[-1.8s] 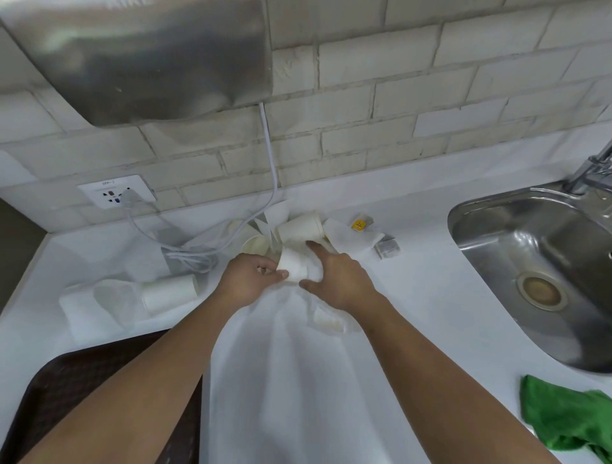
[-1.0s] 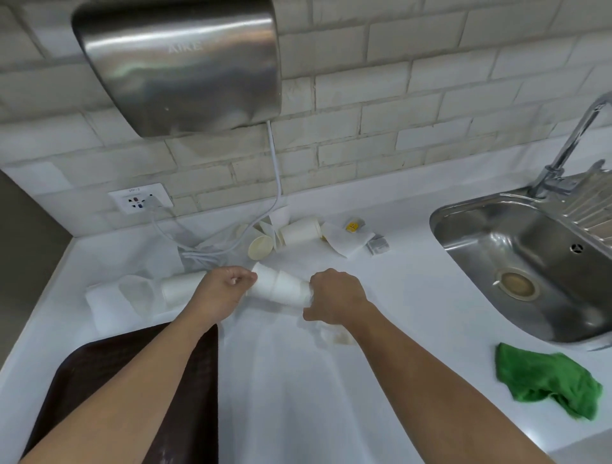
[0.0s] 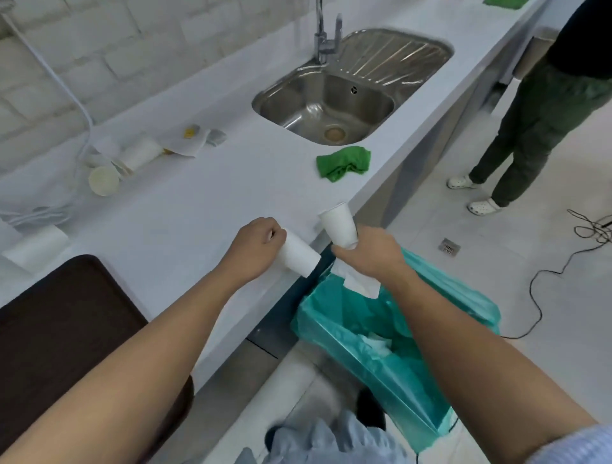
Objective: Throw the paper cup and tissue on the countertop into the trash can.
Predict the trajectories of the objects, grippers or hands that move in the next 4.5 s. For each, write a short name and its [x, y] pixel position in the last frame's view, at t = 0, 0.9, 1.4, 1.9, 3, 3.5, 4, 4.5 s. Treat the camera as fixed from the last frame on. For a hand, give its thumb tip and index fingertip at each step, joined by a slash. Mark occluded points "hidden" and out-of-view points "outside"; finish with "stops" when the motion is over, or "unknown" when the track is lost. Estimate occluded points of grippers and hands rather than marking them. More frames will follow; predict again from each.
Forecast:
white paper cup: [298, 255] [378, 302] [375, 337] [375, 337] hidden hidden hidden hidden
white paper cup: [339, 226] [401, 299] [399, 343] [399, 343] hidden hidden hidden hidden
stained white tissue: [358, 279] [434, 334] hidden hidden hidden hidden hidden hidden
grey tea bag: [216, 137] [216, 137] [216, 137] [216, 137] [216, 137] [216, 137] [215, 137] [194, 153]
left hand: [280, 230]/[278, 244] [383, 289]/[381, 286] [372, 280]/[360, 260] [320, 240]/[309, 223] [104, 237]/[90, 221] [132, 190]/[118, 179] [134, 187]/[123, 176] [151, 162]/[147, 160]
right hand: [334, 248]/[353, 248] [409, 309]/[421, 289] [413, 299]/[412, 275] [351, 244]/[345, 228] [168, 215]/[160, 196] [204, 163]/[198, 147] [215, 142]/[217, 122] [189, 154]/[184, 134]

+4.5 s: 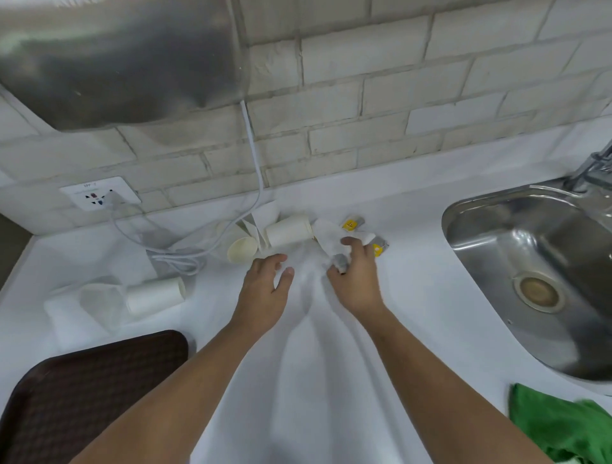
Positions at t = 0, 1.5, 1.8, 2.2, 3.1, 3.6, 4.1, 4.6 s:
grey tea bag: [340, 262] [262, 279] [261, 280] [258, 279] [256, 285] [258, 283] [257, 285] [232, 296]
white tissue: [335, 237] [335, 237] [324, 234] [335, 222] [345, 246] [349, 236] [313, 254] [297, 252]
left hand: [289, 270]/[286, 258] [256, 271]/[260, 264] [254, 273]/[258, 264] [251, 271]/[255, 264] [253, 277]/[256, 271] [252, 275]/[256, 267] [251, 283]/[248, 265] [226, 292]/[221, 276]
right hand: [334, 269]/[342, 242] [343, 243]/[344, 237] [313, 253]/[333, 239] [350, 236]/[356, 225] [346, 234]/[350, 220] [370, 216]/[372, 215] [324, 227]/[327, 222] [298, 228]/[306, 235]

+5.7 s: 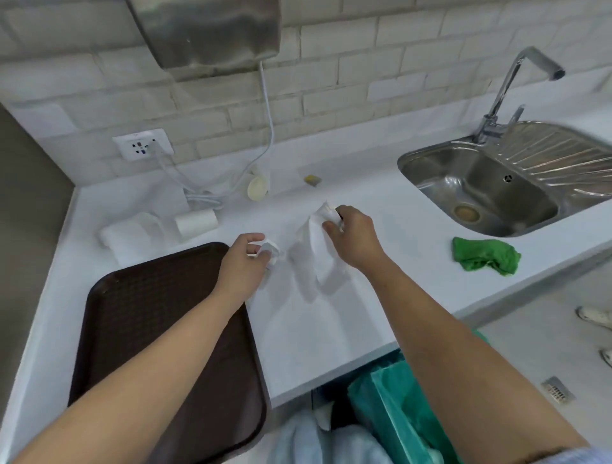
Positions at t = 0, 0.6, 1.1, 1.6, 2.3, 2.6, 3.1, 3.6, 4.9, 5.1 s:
grey tea bag: [270, 252] [343, 327] [450, 404] hidden hidden hidden hidden hidden hidden hidden
white tissue: [320, 245] [389, 340] [487, 432] outside outside outside hidden hidden hidden hidden
white paper cup: [329, 215] [375, 327] [486, 424] [517, 456] hidden hidden hidden hidden hidden hidden
white paper cup: [196, 223] [196, 223] [196, 223] [196, 223] [196, 223] [196, 223] [196, 223] [196, 223] [164, 217] [135, 241]
left hand: [268, 247]/[265, 236] [340, 322]/[342, 313] [442, 402]/[450, 390] [485, 425]/[464, 395] [443, 406]/[432, 377] [398, 360]/[394, 333] [252, 297]/[250, 273] [193, 269]/[189, 251] [156, 224]/[133, 222] [149, 227]/[112, 226]
right hand: [330, 223]/[341, 230] [402, 317]/[408, 320] [509, 414]/[508, 409] [508, 453]/[513, 426] [489, 436]/[487, 410] [439, 378]/[438, 350] [303, 301]/[307, 277] [243, 266]/[245, 245] [161, 227]/[170, 208] [144, 257]/[143, 234]

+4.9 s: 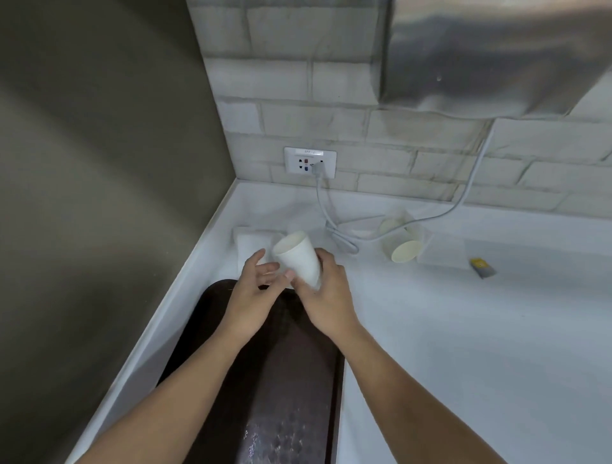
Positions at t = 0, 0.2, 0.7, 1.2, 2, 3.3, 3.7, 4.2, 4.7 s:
white paper cup: [298, 258] [262, 272] [222, 280] [251, 292] [232, 273] [249, 264] [273, 271] [268, 315] [327, 431]
white tissue: [260, 243] [260, 243] [260, 243] [285, 281] [251, 253] [260, 239] [291, 250] [304, 286] [371, 404]
white tissue: [308, 228] [308, 228] [308, 228] [308, 228] [308, 228] [324, 240] [357, 264] [385, 288] [437, 381]
left hand: [290, 273]/[268, 249] [281, 270]/[249, 246] [247, 281]/[222, 260] [268, 315]/[262, 255] [256, 283]/[236, 265] [276, 271]/[255, 255] [300, 278]/[271, 258] [298, 322]/[258, 276] [344, 405]/[332, 360]
right hand: [292, 274]/[309, 251] [263, 298]/[272, 269] [252, 270]/[254, 255] [277, 259]/[276, 270] [305, 249]/[306, 247] [335, 244]/[329, 238] [372, 249]/[383, 235] [397, 312]/[396, 318] [489, 448]/[485, 444]

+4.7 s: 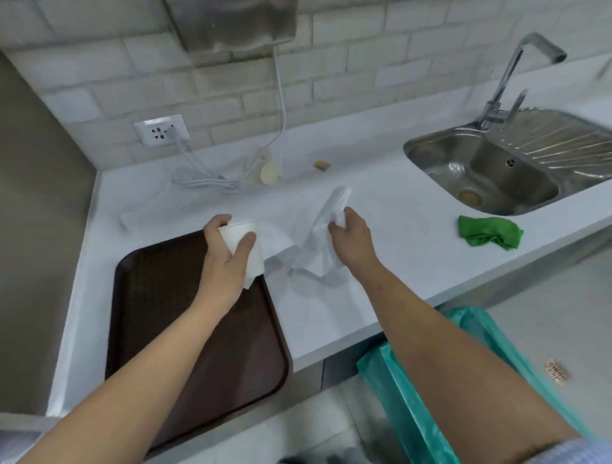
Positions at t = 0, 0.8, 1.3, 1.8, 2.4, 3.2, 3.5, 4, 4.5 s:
white paper cup: [243, 249] [463, 354] [489, 398] [505, 453] hidden hidden hidden hidden hidden
white tissue: [271, 239] [467, 325] [487, 373] [489, 434] hidden hidden hidden hidden hidden
white tissue: [320, 236] [447, 339] [488, 411] [451, 426] [451, 426] hidden hidden hidden hidden
left hand: [248, 235]/[231, 217] [470, 352]/[449, 342] [501, 402]/[482, 394] [497, 417]/[452, 373] [411, 317]/[393, 289] [263, 238]/[248, 217] [259, 211]/[246, 194] [278, 188]/[266, 175] [285, 180]/[277, 169]
right hand: [338, 227]/[338, 230] [505, 352]/[511, 360] [556, 428]/[551, 426] [527, 411]/[538, 403] [447, 314]/[446, 300] [316, 232]/[317, 221] [313, 209]/[314, 199] [325, 181]/[325, 171] [329, 173]/[324, 160]

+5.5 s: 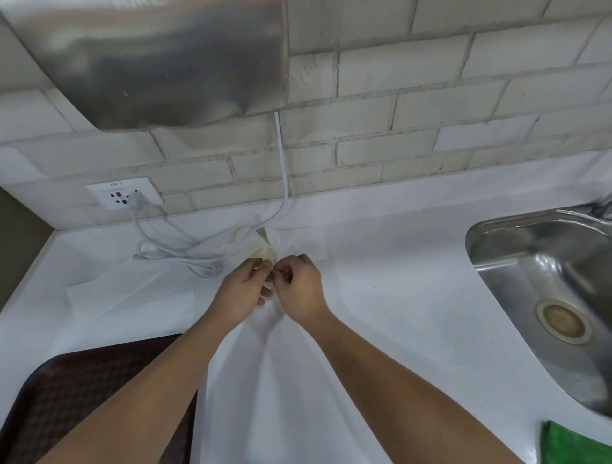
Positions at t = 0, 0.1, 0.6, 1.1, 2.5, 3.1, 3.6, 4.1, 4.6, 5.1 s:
tea bag with yellow tag: [271, 272] [264, 265] [241, 276] [230, 280] [210, 284] [215, 281] [223, 293] [215, 324] [215, 412] outside
white paper cup: [260, 250] [260, 250] [260, 250] [260, 250] [262, 242] [281, 247] [266, 265] [267, 296] [281, 390] outside
white tissue: [300, 243] [300, 243] [300, 243] [288, 247] [248, 302] [306, 312] [314, 334] [323, 360] outside outside
left hand: [265, 262]/[273, 268] [266, 264]/[270, 268] [241, 279]/[240, 279] [229, 284]/[228, 287] [210, 287]/[208, 290] [214, 286]/[214, 290] [218, 298]/[222, 298] [212, 334]/[213, 323] [191, 442]/[204, 425] outside
right hand: [279, 272]/[276, 271] [272, 275]/[270, 275] [272, 262]/[269, 241] [298, 255]/[290, 251] [264, 255]/[267, 261] [280, 253]/[286, 260] [283, 273]/[287, 272] [283, 305]/[288, 305] [296, 426]/[303, 431] outside

